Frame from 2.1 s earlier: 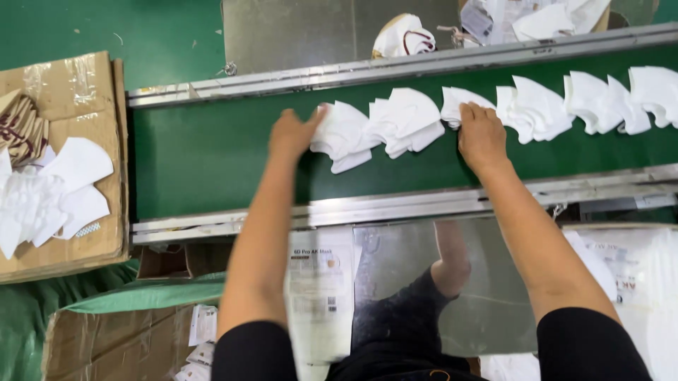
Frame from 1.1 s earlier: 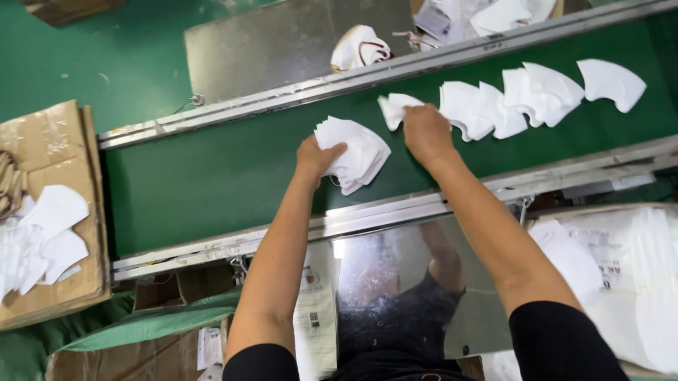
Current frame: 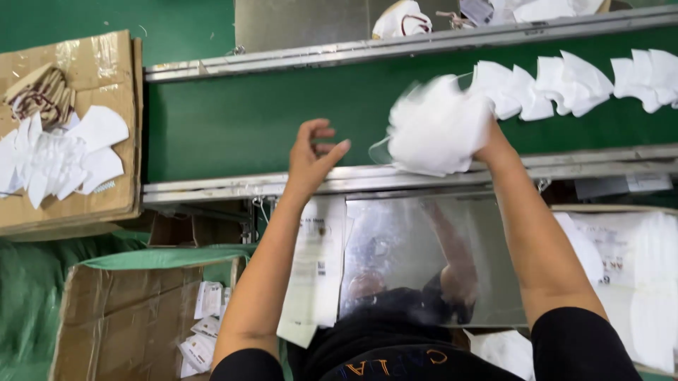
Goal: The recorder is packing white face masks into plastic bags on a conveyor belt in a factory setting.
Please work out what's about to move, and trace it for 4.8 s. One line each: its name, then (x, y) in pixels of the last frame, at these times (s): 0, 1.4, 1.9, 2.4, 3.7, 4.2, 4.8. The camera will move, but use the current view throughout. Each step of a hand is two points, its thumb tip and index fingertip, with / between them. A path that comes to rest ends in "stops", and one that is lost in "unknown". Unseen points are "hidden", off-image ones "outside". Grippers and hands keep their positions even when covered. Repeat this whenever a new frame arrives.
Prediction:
stack of white face masks: (436, 127) (416, 233) (450, 218) (413, 226) (400, 215) (403, 244) hidden
printed plastic mask bag: (315, 259) (328, 244) (376, 245) (398, 276) (384, 252) (393, 275) (397, 265)
left hand: (345, 144)/(328, 123) (315, 214)/(312, 211) (368, 234)/(374, 228) (396, 258)/(400, 250) (396, 244)/(379, 207) (405, 262)/(394, 238) (397, 241)/(393, 236)
right hand: (436, 139)/(439, 122) (424, 237)/(424, 215) (443, 227)/(451, 201) (420, 233)/(423, 206) (416, 243)/(404, 218) (421, 270)/(409, 260) (404, 249)/(404, 233)

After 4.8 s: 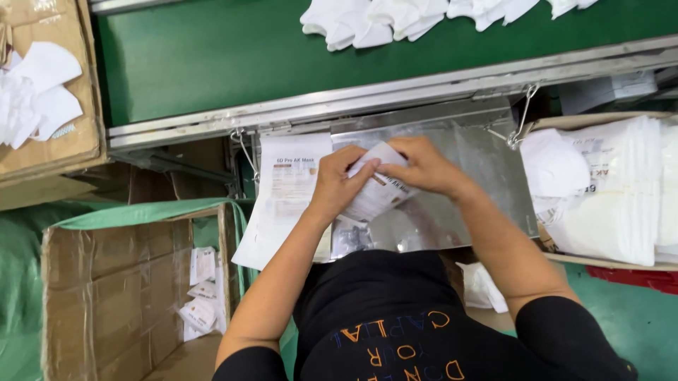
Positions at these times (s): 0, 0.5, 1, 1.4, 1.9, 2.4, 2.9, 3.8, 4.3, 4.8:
printed plastic mask bag: (376, 188) (386, 181) (425, 154) stops
stack of white face masks: (371, 19) (371, 19) (359, 21) (354, 6) (395, 30) (371, 25) (355, 47) (369, 184) (363, 182) (396, 154)
printed plastic mask bag: (291, 188) (291, 188) (291, 188) (291, 188) (291, 188) (291, 188) (291, 188) (291, 188) (291, 188) (345, 189)
left hand: (374, 162)/(369, 159) (379, 147)/(377, 146) (315, 21)/(283, 17) outside/(329, 20) (380, 20)/(371, 23) (369, 58)/outside (347, 45)/(323, 1) (362, 206)/(363, 157) (348, 191)/(340, 155) (333, 181)/(337, 171)
right hand: (382, 170)/(380, 154) (422, 186)/(418, 177) (457, 7)/outside (374, 13)/outside outside (375, 49)/outside (355, 28)/(359, 10) (367, 201)/(371, 162) (373, 190)/(375, 166) (392, 162)/(396, 135)

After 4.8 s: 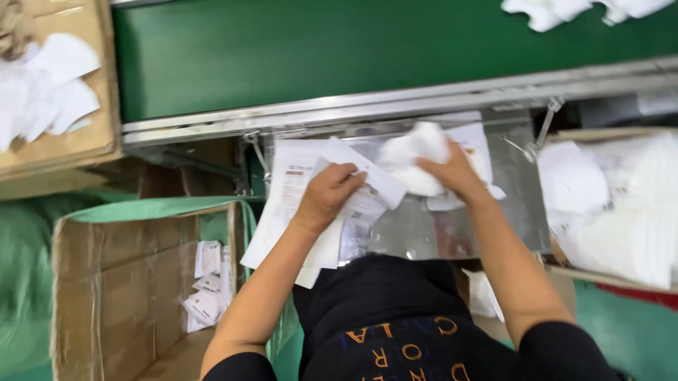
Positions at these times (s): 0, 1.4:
stack of white face masks: (416, 159) (400, 139)
left hand: (351, 181)/(356, 172) (389, 183)/(394, 178)
right hand: (411, 168)/(416, 141) (405, 153)/(389, 119)

